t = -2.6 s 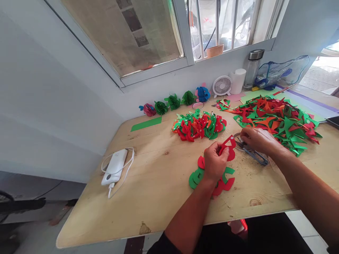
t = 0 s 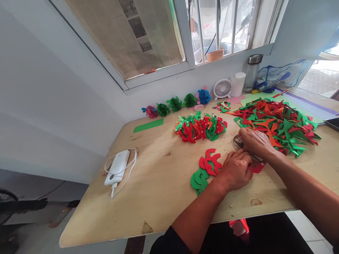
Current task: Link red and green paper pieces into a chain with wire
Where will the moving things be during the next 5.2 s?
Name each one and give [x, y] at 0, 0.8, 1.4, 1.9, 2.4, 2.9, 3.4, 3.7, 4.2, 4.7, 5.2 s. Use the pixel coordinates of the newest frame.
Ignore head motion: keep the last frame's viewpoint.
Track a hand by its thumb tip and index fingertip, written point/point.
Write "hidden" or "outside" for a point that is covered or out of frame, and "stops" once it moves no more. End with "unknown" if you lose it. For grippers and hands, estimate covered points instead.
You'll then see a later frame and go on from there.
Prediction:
right hand: [244, 141]/[242, 139] [245, 138]/[242, 139] [242, 132]/[240, 133] [242, 131]/[243, 133] [243, 136]/[243, 138] [244, 136]/[244, 138] [244, 135]/[243, 137] [244, 136]/[243, 138] [241, 137]/[241, 138] stops

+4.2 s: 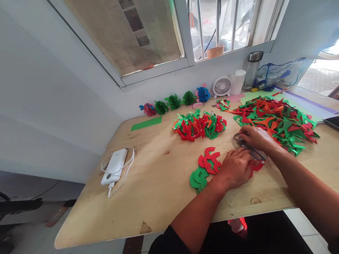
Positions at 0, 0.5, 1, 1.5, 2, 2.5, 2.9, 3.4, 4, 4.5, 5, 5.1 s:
red curved paper cutout: [256, 166] [256, 166] [256, 165] [256, 165] [257, 165] [256, 165] [253, 161] [224, 144] [220, 142] stops
left hand: [250, 166]/[258, 164] [251, 167]/[257, 163] [251, 167]/[257, 163] [251, 166]/[257, 163] [251, 166]/[259, 162] [250, 167]/[256, 164] [249, 162]/[254, 158] [224, 141]/[223, 143] [220, 142]/[219, 142] stops
right hand: [241, 135]/[241, 136] [240, 136]/[240, 137] [241, 136]/[240, 137] [241, 136]/[240, 136] [241, 137]/[240, 137] [240, 132]/[241, 132] [241, 125]/[244, 127] [239, 130]/[239, 131] [229, 141]/[229, 142] [226, 142]/[226, 142] stops

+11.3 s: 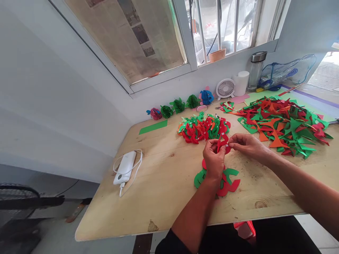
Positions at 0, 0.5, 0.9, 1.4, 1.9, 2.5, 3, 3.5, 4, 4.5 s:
red curved paper cutout: [223, 144] [225, 144] [225, 142] [227, 142] [227, 145] [227, 146] [235, 151] [226, 141] [204, 139] hidden
left hand: [226, 145]/[221, 143] [228, 145]/[223, 142] [227, 144]/[222, 142] [227, 143]/[226, 144] [221, 140]/[225, 143] [228, 144]/[225, 145] [236, 149]/[234, 151] [230, 139]/[224, 140] [211, 139]/[210, 139] [215, 155]/[214, 155]
right hand: [228, 145]/[228, 147] [229, 145]/[231, 148] [230, 143]/[233, 147] [231, 141]/[232, 145] [230, 141]/[233, 145] [229, 142]/[232, 148] [232, 136]/[235, 142] [243, 127]/[239, 132] [246, 125]/[244, 131] [242, 129]/[240, 134]

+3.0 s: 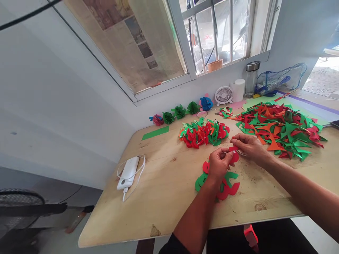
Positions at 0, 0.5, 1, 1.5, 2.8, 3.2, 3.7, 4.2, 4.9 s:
red curved paper cutout: [233, 154] [224, 144] [204, 143] hidden hidden hidden hidden hidden hidden
red curved paper cutout: hidden hidden [215, 158] [215, 158] [220, 145] [220, 150] [222, 150] [214, 146] [237, 155]
left hand: [234, 152]/[232, 154] [228, 143]/[223, 143] [211, 143]/[210, 143] [215, 159]/[214, 158] [211, 147]/[206, 148] [213, 149]/[211, 139] [220, 153]/[221, 154] [218, 149]/[215, 148] [236, 161]/[237, 161]
right hand: [230, 140]/[233, 145] [240, 131]/[237, 136] [243, 130]/[241, 134] [239, 133]/[238, 138] [227, 147]/[227, 152] [228, 153]/[232, 157] [230, 147]/[230, 150] [248, 140]/[247, 141] [247, 144]/[247, 147]

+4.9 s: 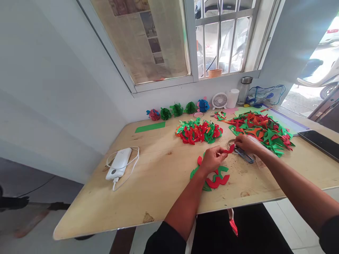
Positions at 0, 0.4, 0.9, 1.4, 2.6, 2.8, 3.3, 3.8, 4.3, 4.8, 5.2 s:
red curved paper cutout: [229, 150] [243, 164] [248, 169] [248, 167] [233, 149] [223, 146] [218, 144] [216, 144] [218, 145] [221, 144] [223, 146]
left hand: [228, 155]/[229, 156] [237, 167]/[240, 167] [242, 170]/[246, 168] [242, 169]/[245, 168] [232, 152]/[234, 153] [224, 146]/[224, 146] [218, 143]/[219, 145] [216, 142]/[217, 144] [217, 143]/[218, 145] [220, 146]/[221, 149] [224, 146]/[223, 147]
right hand: [237, 144]/[236, 147] [236, 143]/[236, 146] [236, 143]/[236, 145] [237, 143]/[237, 146] [237, 137]/[238, 140] [235, 137]/[237, 142] [222, 139]/[223, 143] [220, 143]/[220, 146] [222, 142]/[222, 145] [224, 137]/[224, 140] [224, 138]/[224, 142]

